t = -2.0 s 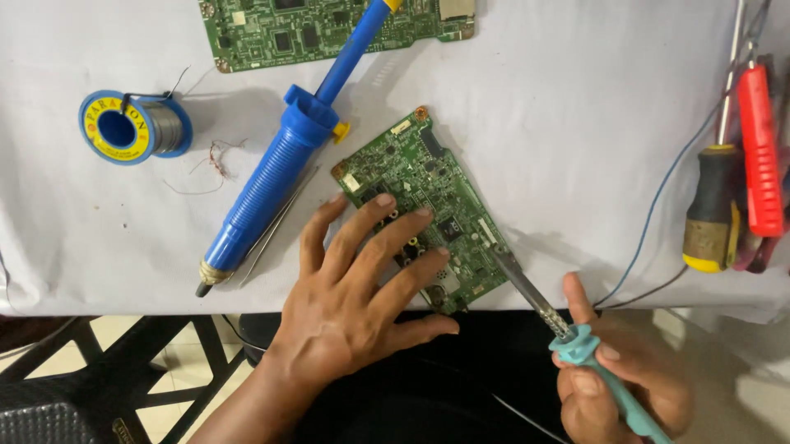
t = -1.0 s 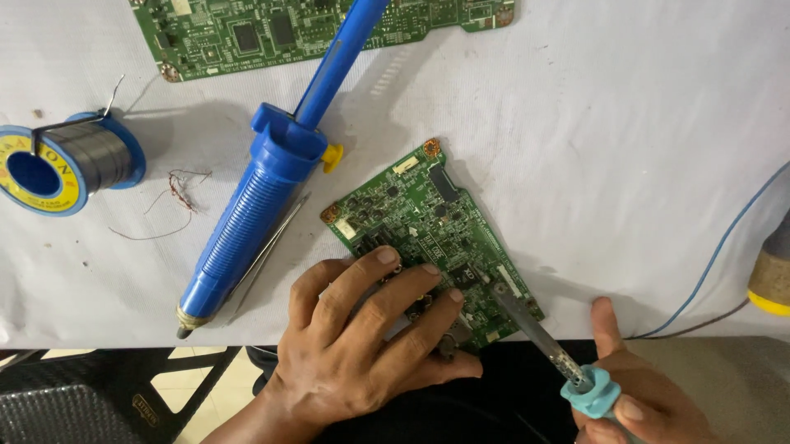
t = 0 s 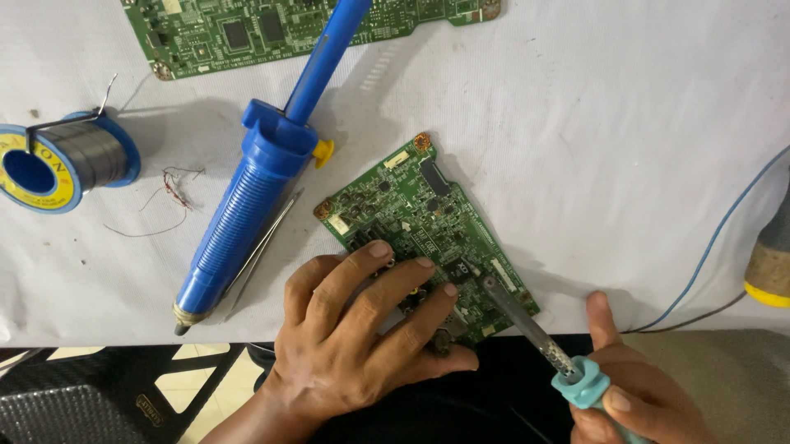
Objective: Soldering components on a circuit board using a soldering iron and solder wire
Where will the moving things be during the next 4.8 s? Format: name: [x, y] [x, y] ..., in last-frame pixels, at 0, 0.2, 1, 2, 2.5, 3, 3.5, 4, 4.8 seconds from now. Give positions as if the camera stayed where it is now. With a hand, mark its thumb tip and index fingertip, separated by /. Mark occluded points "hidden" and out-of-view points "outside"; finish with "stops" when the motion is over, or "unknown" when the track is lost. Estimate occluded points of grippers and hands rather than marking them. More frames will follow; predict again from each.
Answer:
right hand: [604, 409]/[604, 396] [597, 408]/[610, 388] [604, 384]/[606, 425] [609, 408]/[604, 407] [600, 412]/[612, 415] [602, 414]/[619, 407] [600, 419]/[620, 401] [608, 397]/[620, 425] [593, 408]/[617, 390]

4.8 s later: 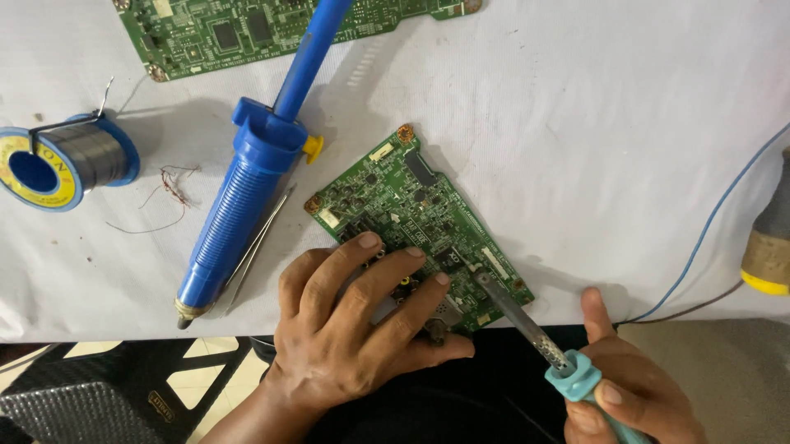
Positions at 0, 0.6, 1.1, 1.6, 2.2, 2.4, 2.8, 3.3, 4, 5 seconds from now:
soldering iron with teal handle: [567, 369] [561, 360] [562, 361] [563, 362] [564, 363] [566, 363] [567, 362] [565, 361] [570, 369] [583, 368]
right hand: [587, 398]/[608, 378] [585, 384]/[598, 370] [586, 387]/[597, 368] [583, 387]/[596, 374] [591, 392]/[599, 376] [595, 395]/[600, 380] [597, 397]/[604, 377] [593, 392]/[604, 371] [605, 387]/[614, 410] [612, 401]/[629, 383]

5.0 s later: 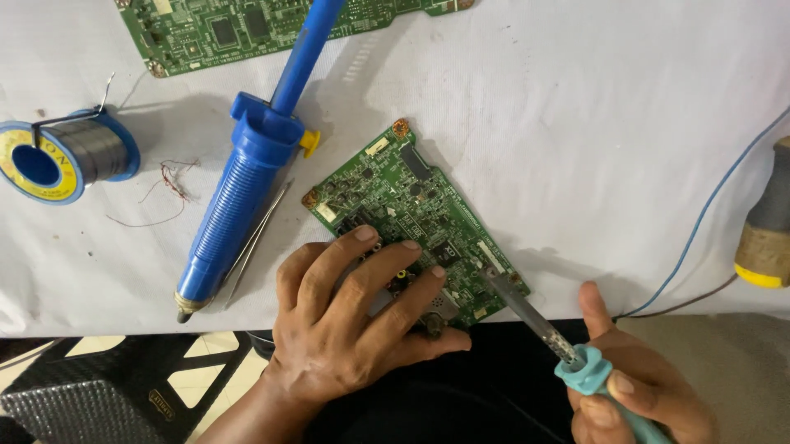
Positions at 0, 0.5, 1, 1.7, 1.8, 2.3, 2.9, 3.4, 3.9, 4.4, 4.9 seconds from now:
soldering iron with teal handle: [578, 363] [664, 383] outside outside outside outside outside outside outside outside outside
green circuit board with RCA jacks: [415, 227] [416, 209] [409, 230] stops
left hand: [474, 340]/[434, 279] [474, 351]/[435, 299] outside/[339, 431] outside outside outside outside outside outside [392, 441]/outside [413, 424]/[370, 406]
right hand: [606, 395]/[622, 376] [735, 419]/[692, 440] outside outside outside outside outside outside outside outside outside

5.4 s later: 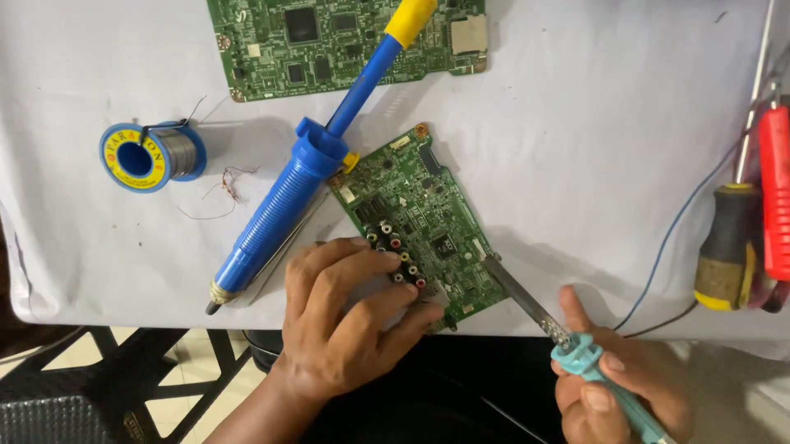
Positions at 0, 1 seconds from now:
soldering iron with teal handle: [571, 348] [557, 359]
left hand: [437, 308]/[406, 292] [429, 275]/[413, 272]
right hand: [604, 362]/[564, 297] [586, 358]/[577, 389]

